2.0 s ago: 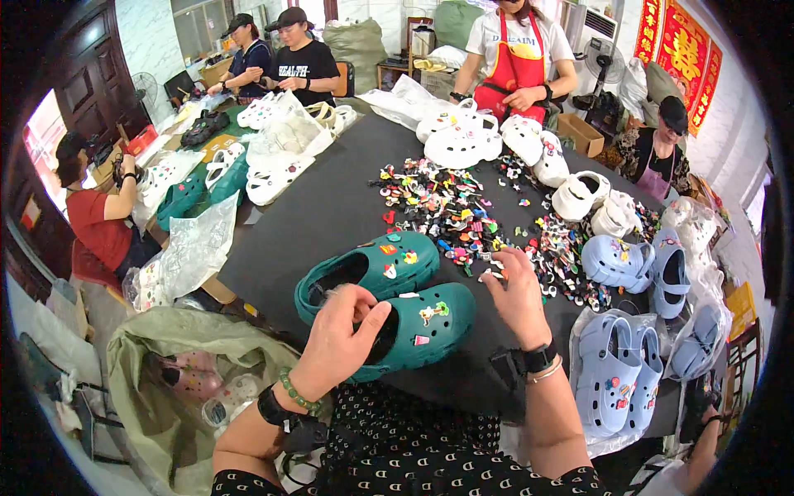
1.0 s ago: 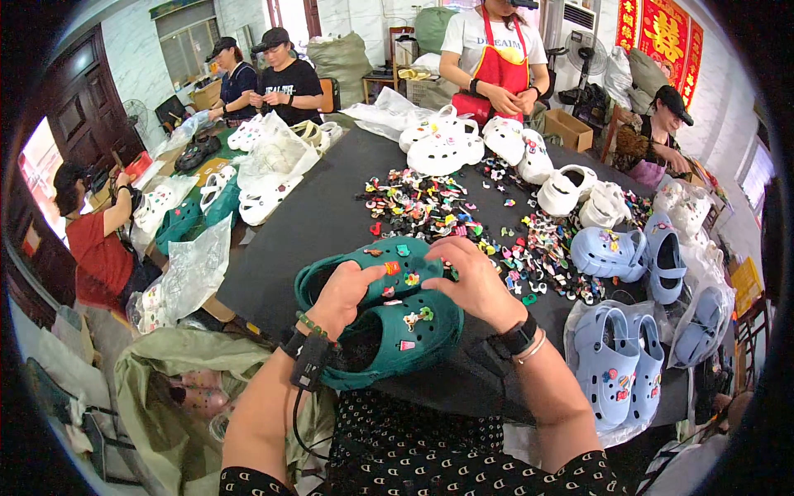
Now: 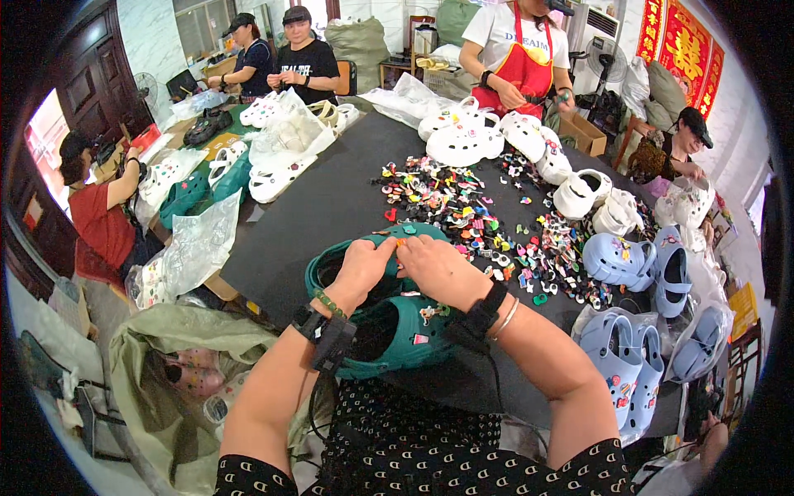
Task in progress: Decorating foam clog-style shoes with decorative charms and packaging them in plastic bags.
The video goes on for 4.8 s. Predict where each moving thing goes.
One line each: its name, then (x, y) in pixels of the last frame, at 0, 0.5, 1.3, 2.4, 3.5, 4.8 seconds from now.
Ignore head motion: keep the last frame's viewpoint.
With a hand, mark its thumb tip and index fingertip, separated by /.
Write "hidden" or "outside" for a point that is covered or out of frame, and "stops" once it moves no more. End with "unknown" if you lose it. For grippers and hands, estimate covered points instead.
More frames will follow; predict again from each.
teal clog: (378, 258) (381, 257) (381, 259) (246, 165) (213, 166) (213, 166)
teal clog: (395, 335) (395, 335) (399, 329) (287, 168) (243, 169) (243, 169)
left hand: (394, 238)/(386, 262) (400, 241)/(384, 270) (355, 327)/(344, 292) (260, 178)/(244, 182) (234, 265)/(223, 262) (257, 230)/(251, 213)
right hand: (403, 275)/(411, 259) (440, 247)/(446, 246) (509, 326)/(516, 310) (503, 355)/(505, 341) (506, 354)/(508, 340) (501, 359)/(503, 344)

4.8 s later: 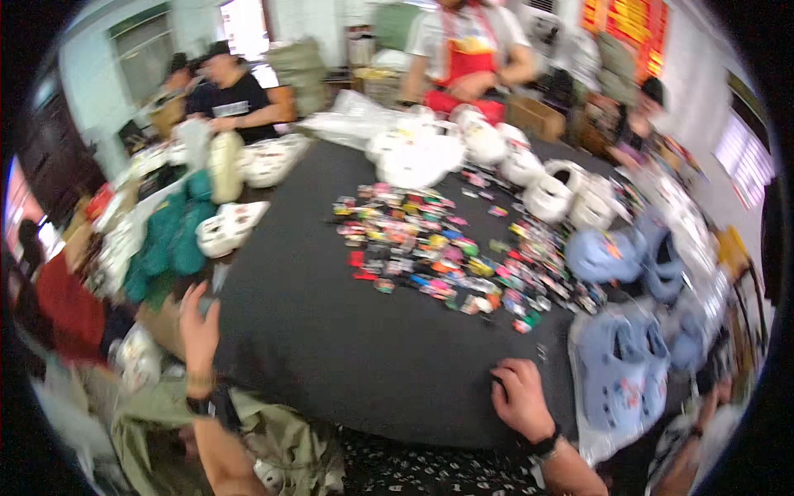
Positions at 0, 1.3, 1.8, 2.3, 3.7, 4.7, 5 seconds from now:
light blue clog: (613, 372) (629, 377) (630, 376) (666, 359) (386, 359) (394, 346) (394, 346)
light blue clog: (653, 366) (668, 362) (667, 356) (689, 332) (429, 418) (437, 404) (437, 404)
clear plastic bag: (602, 440) (602, 440) (602, 440) (601, 361) (262, 329) (111, 191) (126, 226)
left hand: (216, 304)/(206, 286) (509, 421)/(524, 407) (558, 416)/(561, 409) (572, 400)/(573, 390) (288, 382)/(256, 373) (141, 217)/(113, 218) (239, 279)/(234, 264)
right hand: (499, 387)/(498, 372) (615, 402)/(627, 367) (620, 398)/(639, 375) (673, 403)/(699, 367) (475, 398)/(438, 399) (525, 389)/(524, 378) (524, 391)/(522, 380)

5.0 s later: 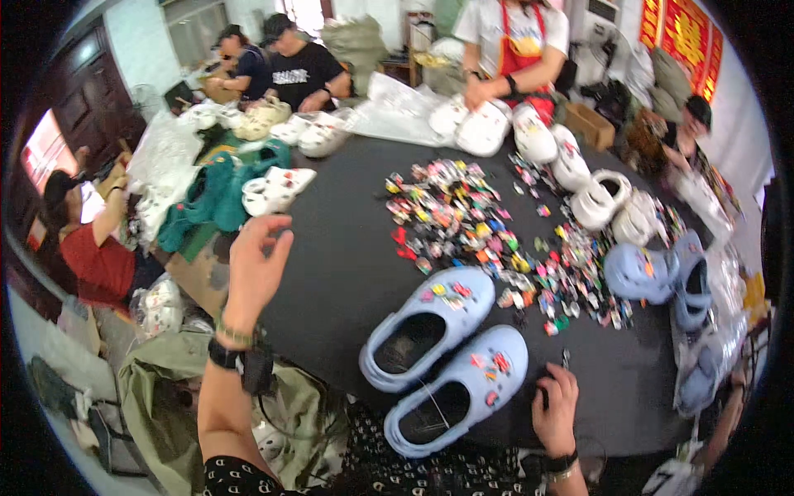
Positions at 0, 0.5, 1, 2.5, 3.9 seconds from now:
light blue clog: (428, 326) (428, 326) (428, 326) (428, 326) (421, 308)
light blue clog: (457, 391) (467, 382) (470, 384) (435, 381) (447, 380)
left hand: (287, 238)/(285, 224) (457, 436)/(456, 411) (475, 367)/(491, 359) (456, 396)/(466, 369) (443, 323)/(431, 317)
right hand: (543, 396)/(544, 385) (539, 398)/(542, 387) (537, 397)/(541, 385) (482, 380)/(487, 373) (461, 291)/(447, 276)

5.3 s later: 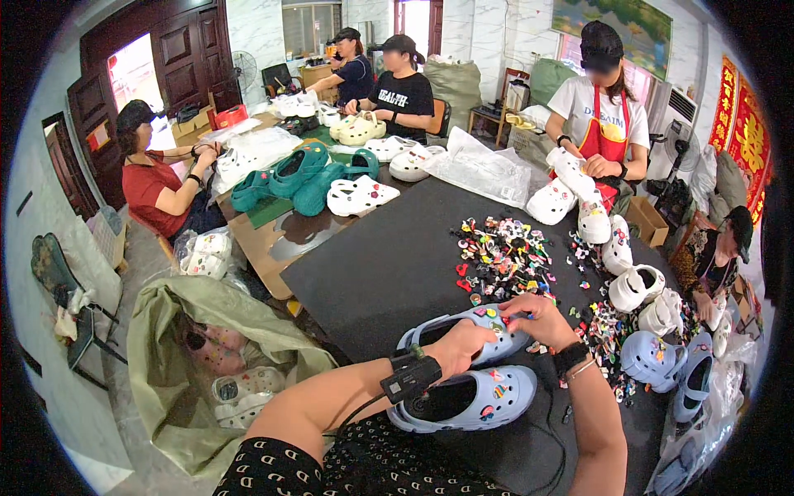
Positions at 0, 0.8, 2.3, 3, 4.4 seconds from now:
left hand: (498, 337)/(503, 328) (497, 333)/(504, 325) (501, 339)/(509, 323) (487, 343)/(502, 334) (422, 386)/(424, 352)
right hand: (507, 332)/(504, 317) (508, 339)/(507, 319) (509, 318)/(512, 317) (513, 319)/(514, 319) (570, 399)/(578, 381)

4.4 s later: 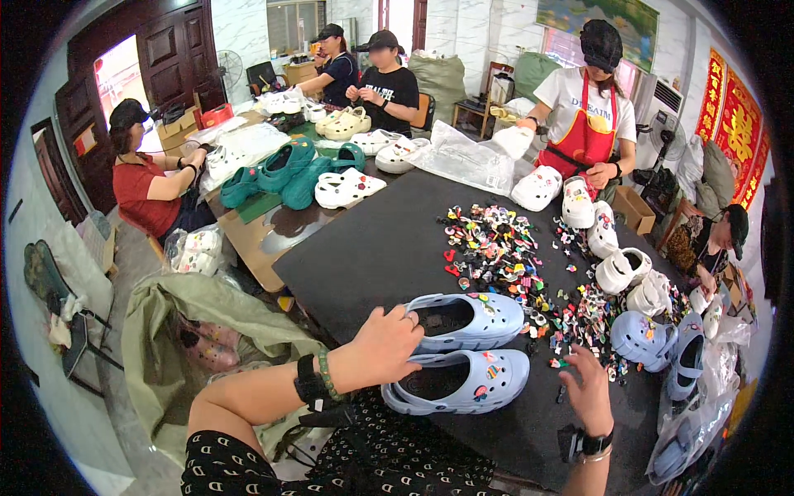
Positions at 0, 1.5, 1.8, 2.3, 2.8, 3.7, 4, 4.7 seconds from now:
light blue clog: (457, 322) (378, 229) (335, 121) (335, 136) stops
light blue clog: (457, 381) (407, 277) (366, 146) stops
left hand: (416, 369)/(417, 335) (365, 271)/(354, 262) (334, 145)/(326, 139) (305, 215)/(305, 206) (173, 322)/(171, 315) (284, 406)/(276, 384) (280, 404)/(279, 391) (275, 399)/(278, 389)
right hand: (564, 379)/(570, 361) (516, 424)/(519, 417) (513, 427)/(517, 419) (517, 427)/(520, 419) (520, 420)/(523, 413) (520, 421)/(524, 411) (519, 417)/(524, 410) (517, 428)/(518, 418)

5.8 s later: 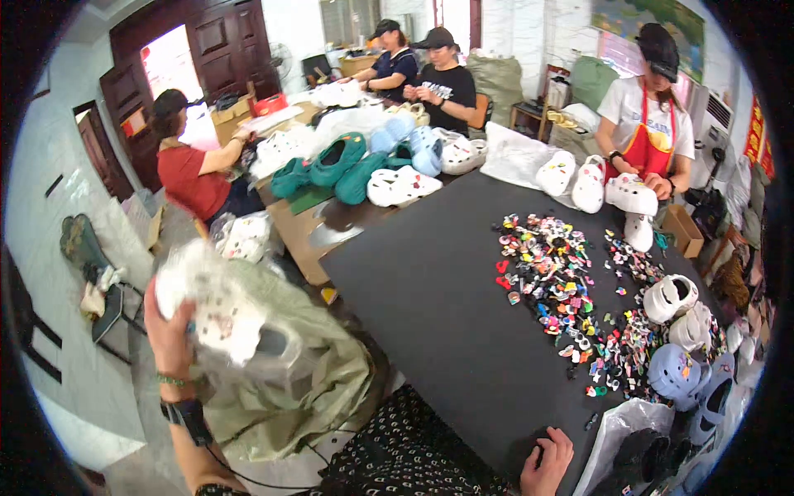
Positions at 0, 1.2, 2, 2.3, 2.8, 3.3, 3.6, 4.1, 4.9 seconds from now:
white clog with charms: (236, 325) (431, 381) (486, 374) (523, 346) (575, 332) (582, 345) (562, 337) (563, 331) (563, 350)
white clog with charms: (198, 283) (484, 339) (491, 312) (472, 324) (504, 310) (509, 320) (509, 320) (501, 320) (492, 370)
clear plastic bag: (230, 316) (443, 374) (488, 360) (505, 354) (532, 318) (521, 325) (498, 321) (494, 317) (492, 337)
left hand: (190, 302)/(168, 275) (370, 327)/(384, 320) (423, 318)/(442, 315) (416, 299)/(453, 305) (480, 290)/(468, 283) (468, 322)/(478, 315) (436, 308)/(443, 303) (428, 306)/(426, 292) (439, 308)/(444, 297)
right hand: (540, 450)/(545, 441) (485, 464)/(488, 454) (501, 447)/(546, 397) (522, 437)/(587, 395) (550, 408)/(610, 387) (557, 412)/(593, 412) (541, 399)/(574, 397) (535, 387)/(540, 353) (535, 402)/(534, 383)

